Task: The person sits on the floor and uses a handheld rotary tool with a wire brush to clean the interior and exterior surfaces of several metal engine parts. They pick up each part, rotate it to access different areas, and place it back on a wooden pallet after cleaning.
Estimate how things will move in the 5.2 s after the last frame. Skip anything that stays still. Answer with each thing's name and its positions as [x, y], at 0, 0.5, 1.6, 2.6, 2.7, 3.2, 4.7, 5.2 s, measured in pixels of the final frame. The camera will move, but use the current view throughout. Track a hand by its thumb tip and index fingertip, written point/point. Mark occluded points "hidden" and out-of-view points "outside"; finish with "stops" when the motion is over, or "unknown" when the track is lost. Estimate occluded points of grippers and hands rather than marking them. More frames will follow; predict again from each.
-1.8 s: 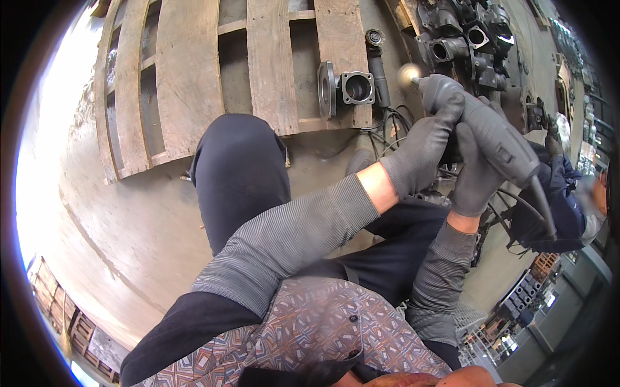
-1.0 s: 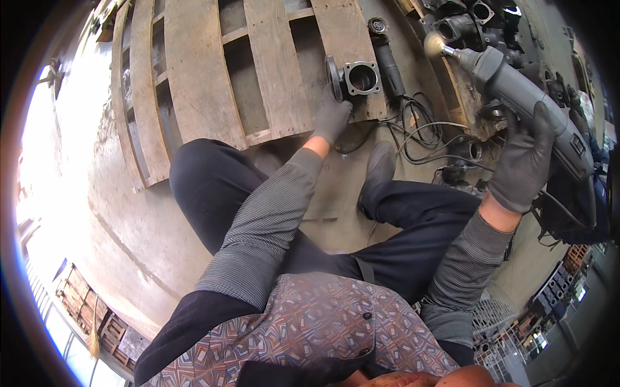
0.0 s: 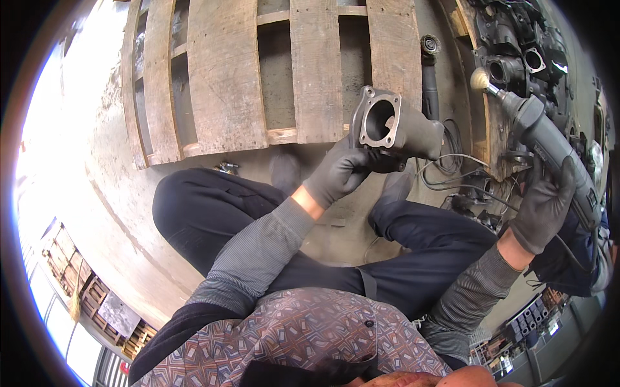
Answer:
gray rotary tool with wire brush: [549, 143] [545, 156] [564, 211] [458, 242] [448, 240] [393, 230] [392, 241] [392, 241]
cast metal flanged engine housing: [395, 128] [399, 107] hidden [404, 116] stops
dark die grinder with small bit: hidden hidden hidden [431, 281] [431, 281] [431, 281] [431, 281] [423, 264]
left hand: [384, 163]/[395, 145] [390, 130]/[400, 117] [490, 173]/[514, 129] [525, 276]/[553, 300] [525, 267]/[554, 288] [417, 173]/[434, 146] [397, 109]/[405, 89] [378, 132]/[385, 110]
right hand: [551, 176]/[565, 154] [542, 184]/[557, 166] [565, 207]/[567, 194] [436, 244]/[448, 233] [427, 242]/[438, 233] [381, 232]/[390, 232] [410, 252]/[411, 249] [420, 253]/[418, 259]

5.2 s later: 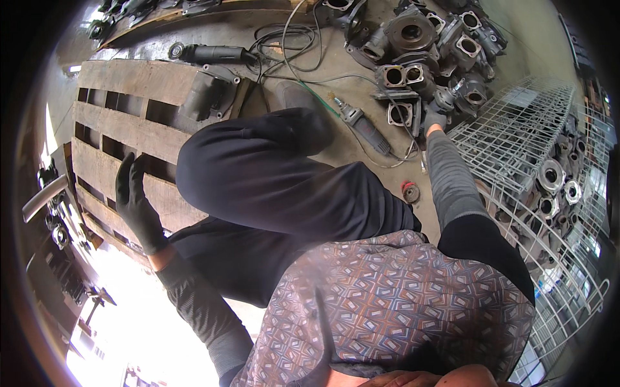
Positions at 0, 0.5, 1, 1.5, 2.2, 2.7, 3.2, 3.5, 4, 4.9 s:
dark die grinder with small bit: [438, 106] [437, 113] [230, 29] [158, 67] [245, 31] [249, 47] [273, 30] [255, 37] [244, 44] [230, 54]
left hand: [133, 170]/[135, 155] [125, 186]/[125, 165] [176, 104]/[172, 83] [140, 78]/[147, 53] [220, 45]/[236, 30] [236, 57]/[262, 36] [236, 53]/[263, 33] [236, 55]/[260, 35] [228, 68]/[252, 45] [217, 76]/[235, 55]
right hand: [424, 103]/[433, 109] [423, 128]/[445, 120] [274, 52]/[270, 4] [192, 57]/[153, 21] [260, 40]/[232, 12] [230, 44]/[199, 37] [287, 63]/[285, 37] [243, 50]/[241, 21] [238, 53]/[238, 29] [227, 67]/[223, 38]

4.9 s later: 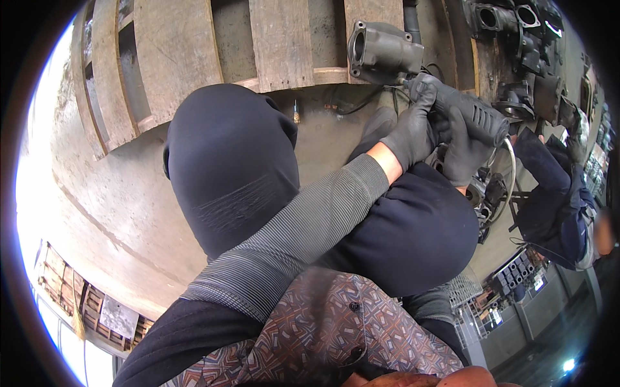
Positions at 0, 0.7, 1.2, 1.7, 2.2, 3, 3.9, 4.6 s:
dark die grinder with small bit: [462, 109] [460, 111] [458, 109] [453, 114] [460, 120] [459, 117] [496, 77] [481, 58]
left hand: [428, 83]/[445, 93] [426, 85]/[447, 94] [421, 83]/[443, 92] [420, 90]/[441, 96] [429, 94]/[447, 102] [428, 92]/[446, 104] [412, 122]/[415, 126] [406, 123]/[407, 126]
right hand: [452, 112]/[477, 99] [449, 115]/[477, 102] [445, 113]/[474, 98] [440, 121]/[473, 103] [452, 126]/[482, 113] [449, 123]/[479, 111] [500, 83]/[511, 76] [483, 63]/[501, 57]

